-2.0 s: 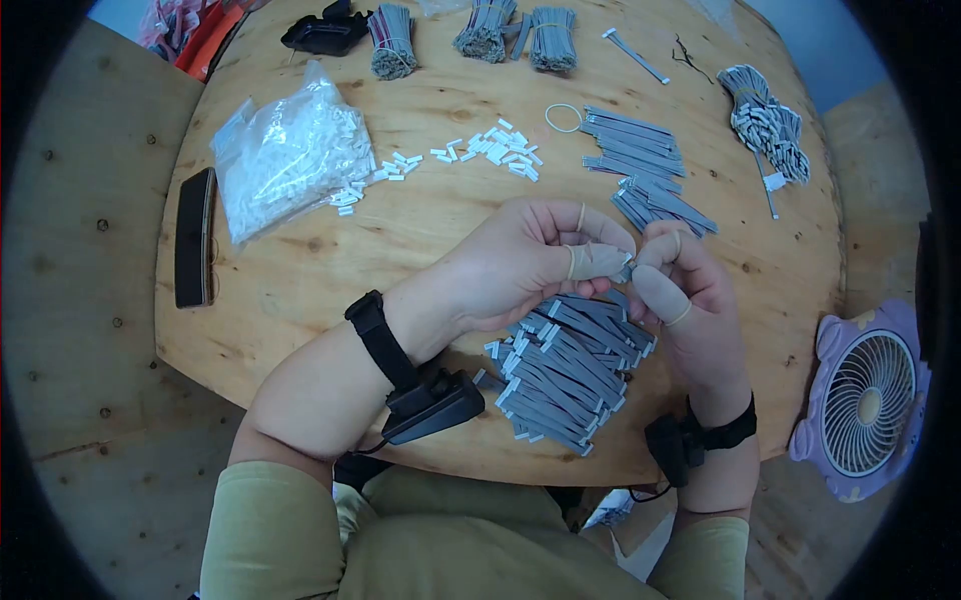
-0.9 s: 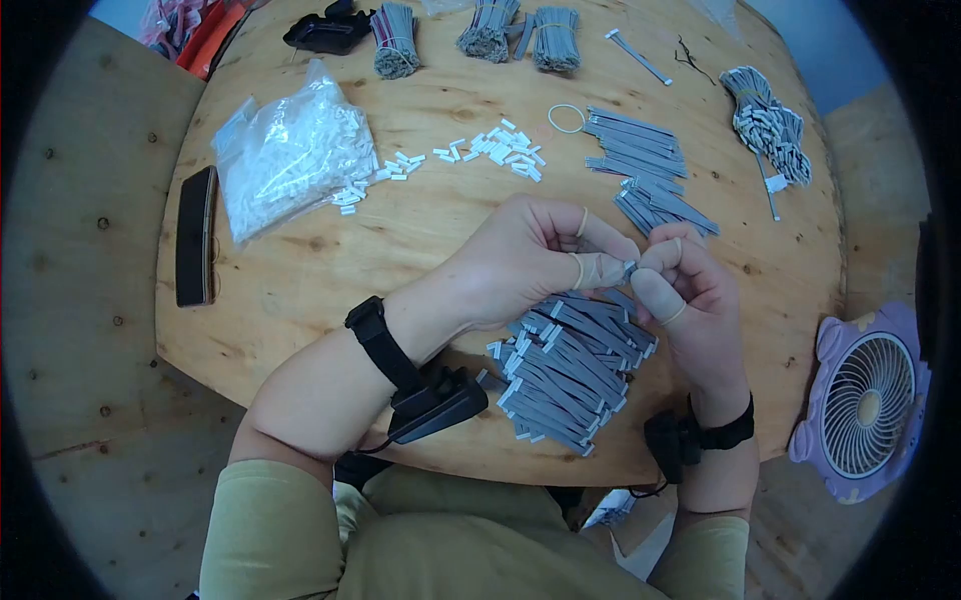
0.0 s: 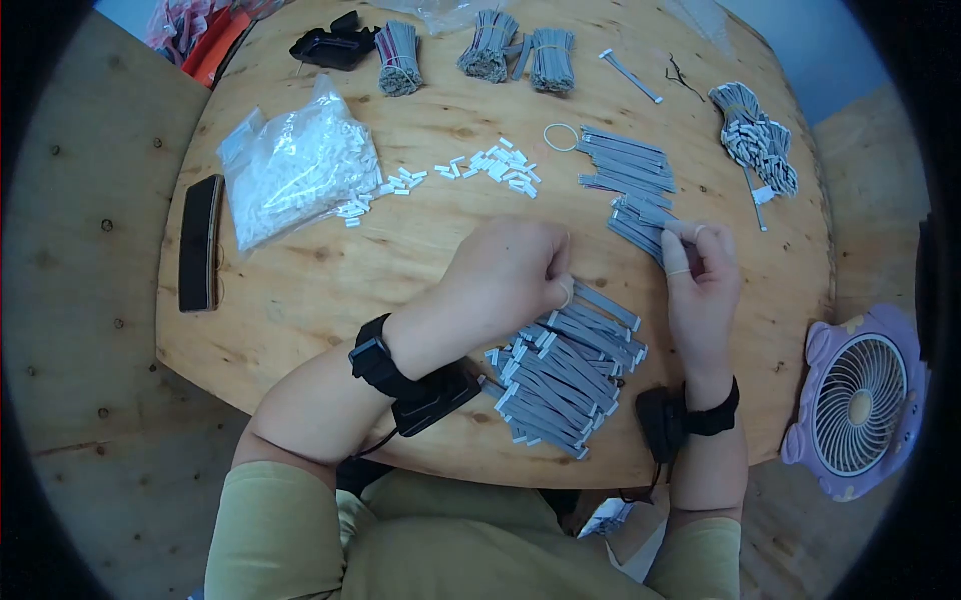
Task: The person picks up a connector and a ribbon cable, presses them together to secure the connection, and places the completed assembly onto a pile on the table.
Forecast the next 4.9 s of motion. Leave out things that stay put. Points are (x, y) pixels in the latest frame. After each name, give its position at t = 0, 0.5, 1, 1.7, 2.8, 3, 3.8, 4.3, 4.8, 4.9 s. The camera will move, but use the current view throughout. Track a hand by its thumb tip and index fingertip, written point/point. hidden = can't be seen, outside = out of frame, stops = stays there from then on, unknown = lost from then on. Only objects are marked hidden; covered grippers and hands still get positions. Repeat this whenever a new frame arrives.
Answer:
gray ribbon cable: hidden hidden (670, 236) (653, 236) (635, 276) (635, 278) (633, 275) (637, 280) (633, 287) (633, 287)
small white connector: hidden hidden hidden (585, 224) (623, 264) (622, 266) (623, 265) (619, 268) (624, 280) (624, 280)
left hand: (564, 282)/(550, 276) (502, 171)/(491, 168) (513, 197)/(505, 190) (586, 227)/(600, 216) (615, 263)/(619, 258) (614, 264)/(618, 259) (612, 264)/(619, 265) (605, 265)/(622, 259) (606, 276)/(622, 268) (606, 276)/(622, 268)
right hand: (672, 241)/(672, 233) (673, 237)/(678, 221) (682, 239)/(685, 235) (667, 251)/(667, 235) (636, 288)/(637, 282) (633, 289)/(636, 283) (635, 283)/(631, 279) (643, 290)/(640, 284) (639, 299)/(636, 293) (640, 298)/(636, 292)

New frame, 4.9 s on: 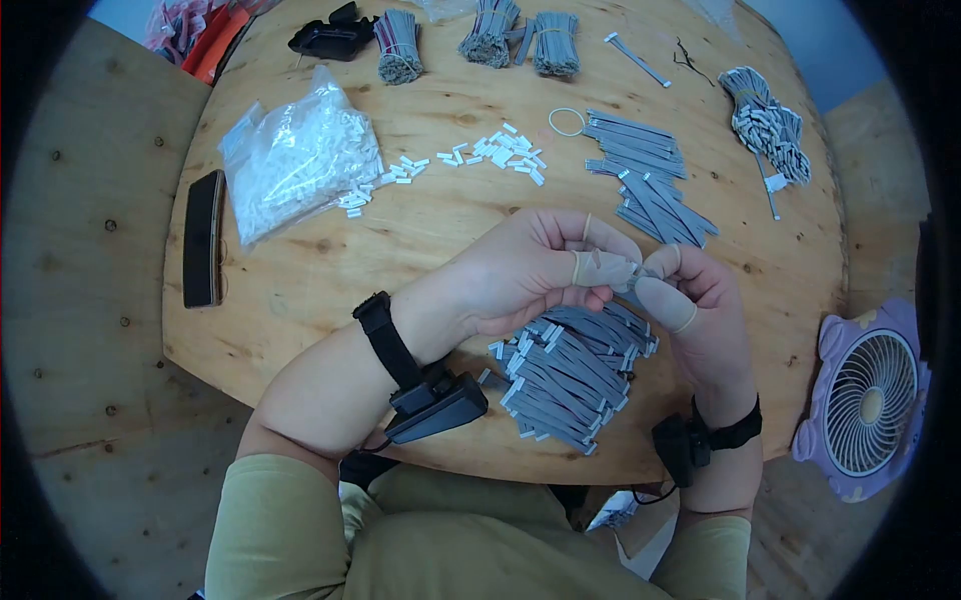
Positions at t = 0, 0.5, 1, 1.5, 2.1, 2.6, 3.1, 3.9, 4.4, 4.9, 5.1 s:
gray ribbon cable: (643, 276) (644, 275) (644, 271) (642, 266) (639, 264) (637, 275) (639, 284) (637, 283) (633, 282) (697, 258) (695, 262)
small white connector: (634, 268) (631, 272) (632, 265) (633, 258) (627, 257) (629, 260) (635, 268) (634, 268) (630, 267) (657, 295) (670, 315)
left hand: (615, 265)/(631, 256) (617, 273)/(633, 255) (617, 271)/(630, 252) (624, 268)/(634, 247) (618, 260)/(628, 244) (618, 258)/(631, 247) (622, 267)/(641, 260) (624, 273)/(639, 256) (620, 270)/(618, 267) (576, 230)/(568, 211) (539, 195)/(519, 172)
right hand: (650, 288)/(646, 282) (647, 283)/(648, 282) (645, 280)/(643, 279) (640, 274)/(638, 272) (645, 274)/(642, 268) (656, 270)/(655, 267) (655, 279)/(655, 278) (647, 281)/(650, 285) (629, 286)/(634, 283) (717, 232)/(709, 223) (709, 235)/(707, 227)

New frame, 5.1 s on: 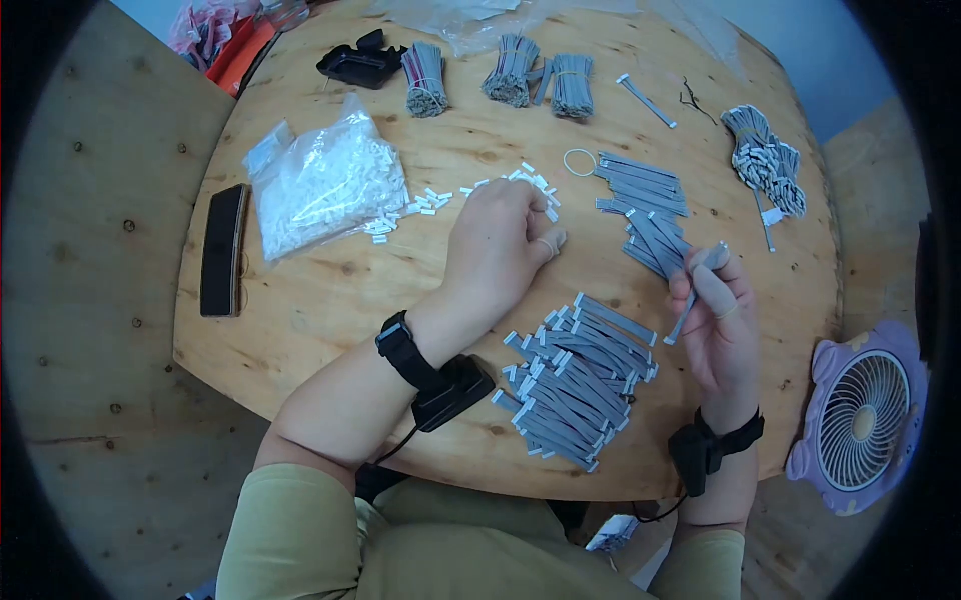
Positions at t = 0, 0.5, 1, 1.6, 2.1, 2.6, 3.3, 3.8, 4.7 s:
gray ribbon cable: (692, 295) (657, 300) (652, 302) (657, 303) (647, 312) (651, 308) (640, 311) stops
left hand: (554, 232)/(537, 210) (552, 221)/(543, 212) (553, 221)/(547, 208) (608, 273)/(614, 266) (627, 285)/(634, 288) (624, 286)/(633, 297) (627, 286)/(631, 289) (630, 288)/(634, 287) (622, 286)/(632, 292)
right hand: (705, 272)/(703, 264) (662, 295)/(650, 279) (654, 299)/(652, 292) (661, 296)/(660, 291) (649, 312)/(649, 307) (654, 311)/(654, 304) (641, 317)/(639, 308) (646, 310)/(639, 310) (648, 312)/(641, 316)

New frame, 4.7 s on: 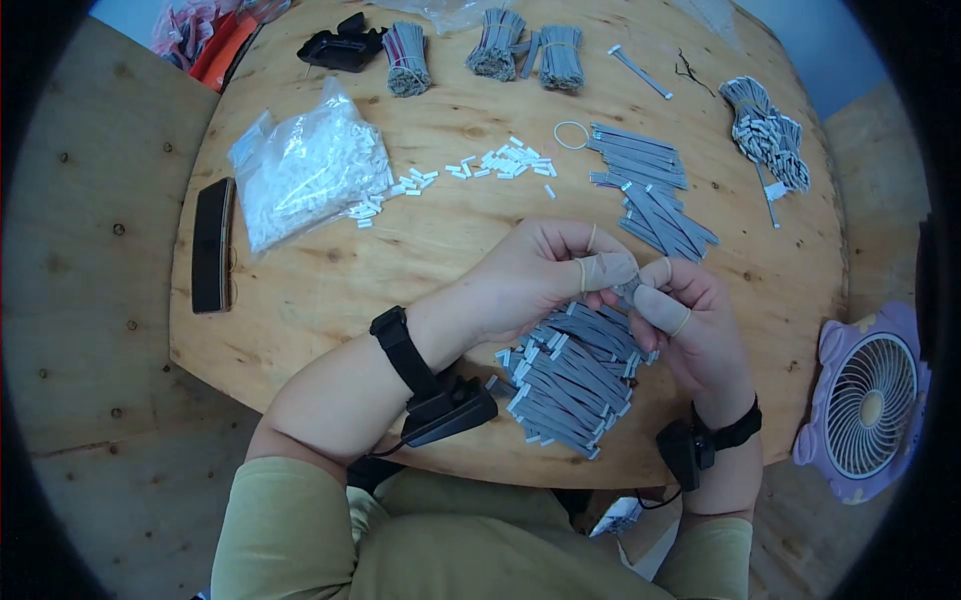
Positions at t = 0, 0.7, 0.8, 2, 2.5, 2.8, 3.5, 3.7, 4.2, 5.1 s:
gray ribbon cable: (632, 292) (645, 276) (645, 277) (643, 277) (649, 279) (647, 287) (642, 290) (644, 289) (644, 288) (639, 283)
left hand: (618, 262)/(629, 269) (620, 254)/(627, 266) (622, 257)/(627, 267) (630, 266)/(632, 266) (616, 259)/(629, 249) (620, 266)/(634, 258) (620, 276)/(635, 266) (620, 282)/(636, 267) stops
right hand: (647, 291)/(640, 295) (650, 281)/(648, 275) (648, 282)/(646, 276) (644, 285)/(642, 282) (653, 286)/(651, 283) (650, 297)/(650, 289) (650, 297)/(652, 291) (646, 299)/(652, 296) (647, 296)/(650, 295) (640, 293)/(637, 289)

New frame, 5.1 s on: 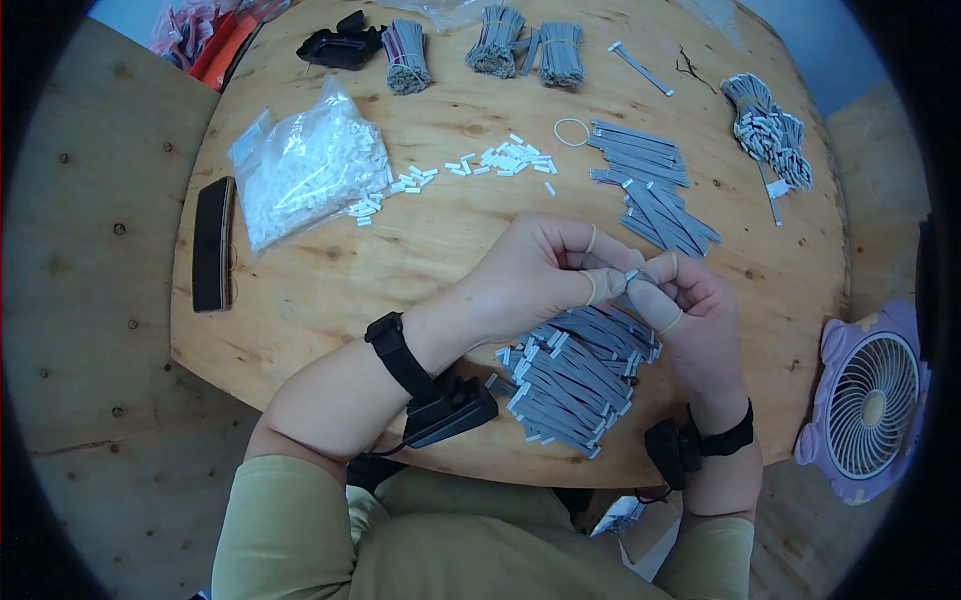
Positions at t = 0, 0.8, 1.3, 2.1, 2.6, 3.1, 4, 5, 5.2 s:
left hand: (621, 283)/(634, 265) (627, 265)/(627, 264) (624, 272)/(627, 262) (627, 262)/(630, 262) (619, 256)/(630, 251) unknown
right hand: (640, 291)/(638, 287) (646, 287)/(645, 281) (645, 279)/(644, 281) (644, 279)/(642, 282) (657, 278)/(656, 283) stops

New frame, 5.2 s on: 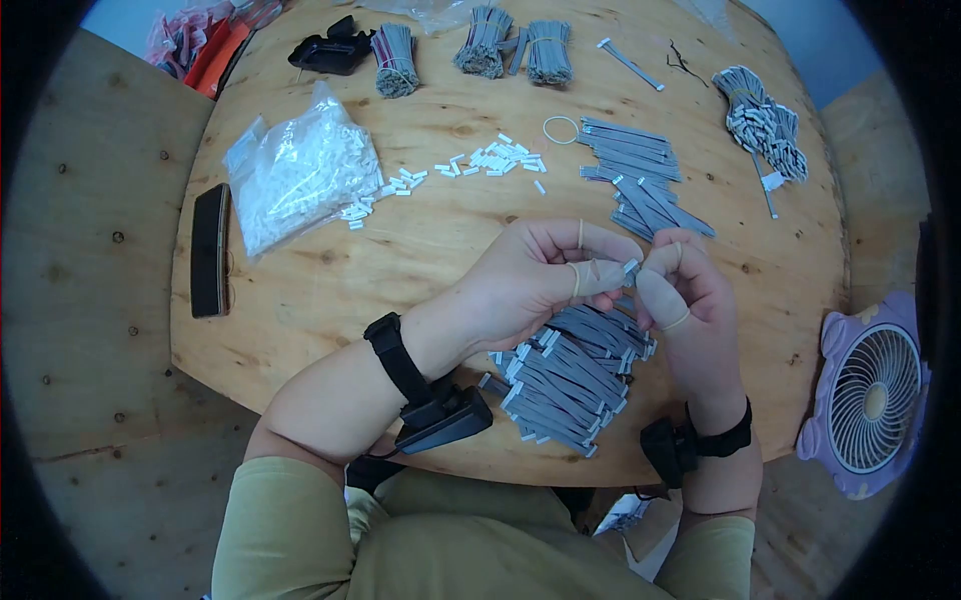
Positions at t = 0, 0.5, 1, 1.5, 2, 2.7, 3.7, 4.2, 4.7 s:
gray ribbon cable: (635, 283) (635, 284) (635, 284) (635, 284) (634, 284) (630, 282) (617, 303) stops
small white connector: (631, 265) (631, 265) (631, 264) (631, 265) (630, 266) (626, 268) (582, 275) (564, 277) (564, 277)
right hand: (645, 281)/(648, 286) (645, 281)/(649, 285) (645, 282)/(647, 287) (645, 280)/(648, 285) (645, 282)/(646, 283) (639, 280)/(640, 280) (665, 248)/(669, 275) (657, 224)/(668, 213) (689, 253)/(691, 244)

